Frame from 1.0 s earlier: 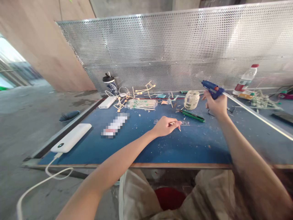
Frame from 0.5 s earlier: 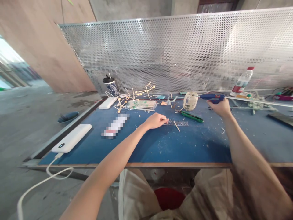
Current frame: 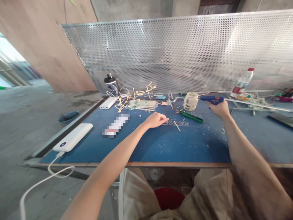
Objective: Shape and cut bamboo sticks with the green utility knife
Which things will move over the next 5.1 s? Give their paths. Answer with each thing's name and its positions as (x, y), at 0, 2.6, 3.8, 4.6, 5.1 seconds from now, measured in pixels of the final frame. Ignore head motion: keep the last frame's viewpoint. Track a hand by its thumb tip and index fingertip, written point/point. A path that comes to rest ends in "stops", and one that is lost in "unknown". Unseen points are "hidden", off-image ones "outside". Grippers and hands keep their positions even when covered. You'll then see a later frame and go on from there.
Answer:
blue hot glue gun: (212, 99) (221, 99) (212, 112) stops
clear plastic stencil ruler: (178, 123) (178, 123) (178, 123) (178, 123) (169, 125)
short bamboo stick: (177, 126) (177, 126) (177, 126) (176, 114) (162, 105)
left hand: (168, 119)/(166, 124) (165, 113)/(164, 118) (167, 117)/(168, 120) (167, 112)/(169, 110) (163, 110)/(164, 110)
right hand: (208, 101)/(211, 98) (217, 98)/(219, 98) (179, 127)/(181, 126) (178, 116)/(179, 117) (177, 128)/(176, 121)

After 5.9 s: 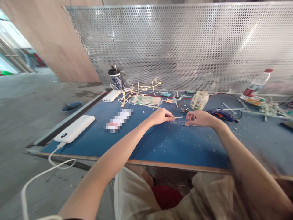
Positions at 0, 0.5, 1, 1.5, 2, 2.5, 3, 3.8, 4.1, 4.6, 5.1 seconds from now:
green utility knife: hidden hidden hidden hidden hidden hidden (192, 112) (193, 113) (195, 100) (214, 107) (216, 106)
clear plastic stencil ruler: (183, 123) (183, 123) (183, 122) (183, 122) (184, 123) (186, 123) (191, 123) (192, 123) (192, 123) (192, 123) (186, 117)
right hand: (186, 123)/(187, 120) (181, 120)/(181, 121) (182, 120)/(183, 120) (183, 120)/(183, 121) (183, 120)/(183, 121) (183, 120)/(183, 121) (189, 113)/(189, 115) (194, 118)/(198, 115) (195, 108)/(194, 98) (201, 106)/(204, 103) (206, 103)/(205, 105)

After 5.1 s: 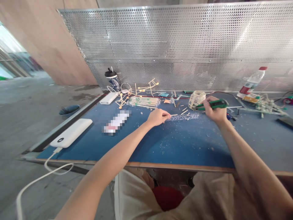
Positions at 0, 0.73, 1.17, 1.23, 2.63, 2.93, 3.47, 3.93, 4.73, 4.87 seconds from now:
green utility knife: (212, 105) (204, 106) (205, 105) (205, 105) (189, 143) (189, 142) (187, 141) (187, 141) (185, 140) (185, 140)
clear plastic stencil ruler: (184, 117) (184, 119) (184, 118) (185, 118) (189, 124) stops
short bamboo stick: (174, 116) (175, 116) (175, 116) (175, 116) (178, 121) stops
left hand: (170, 116)/(170, 118) (172, 117)/(171, 119) (171, 117)/(171, 120) (171, 117)/(171, 120) (176, 122)/(176, 124) stops
right hand: (203, 102)/(202, 105) (198, 105)/(200, 106) unknown

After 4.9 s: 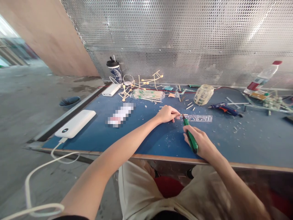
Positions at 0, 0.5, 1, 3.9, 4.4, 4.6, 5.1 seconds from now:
green utility knife: (190, 134) (197, 133) (221, 116) (185, 136) (185, 137) (183, 139) (186, 136)
clear plastic stencil ruler: (195, 118) (195, 118) (194, 133) (191, 114) stops
short bamboo stick: (182, 114) (183, 115) (180, 124) (175, 142) stops
left hand: (181, 115)/(180, 117) (180, 115)/(180, 118) (176, 123)/(176, 126) (171, 139)/(172, 142) stops
right hand: (186, 136)/(184, 134) (191, 134)/(192, 131) (219, 123)/(217, 111) (186, 135)/(183, 134) stops

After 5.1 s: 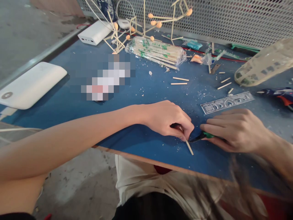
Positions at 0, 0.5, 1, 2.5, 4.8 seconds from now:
green utility knife: (206, 135) (206, 135) (202, 138) (198, 138) hidden
left hand: (185, 137)/(184, 143) (185, 137)/(184, 142) (184, 136)/(184, 142) (184, 137)/(183, 142) (184, 143)/(184, 147)
right hand: (207, 134)/(203, 133) (206, 135)/(205, 134) (204, 136)/(204, 136) (201, 139)/(201, 136) unknown

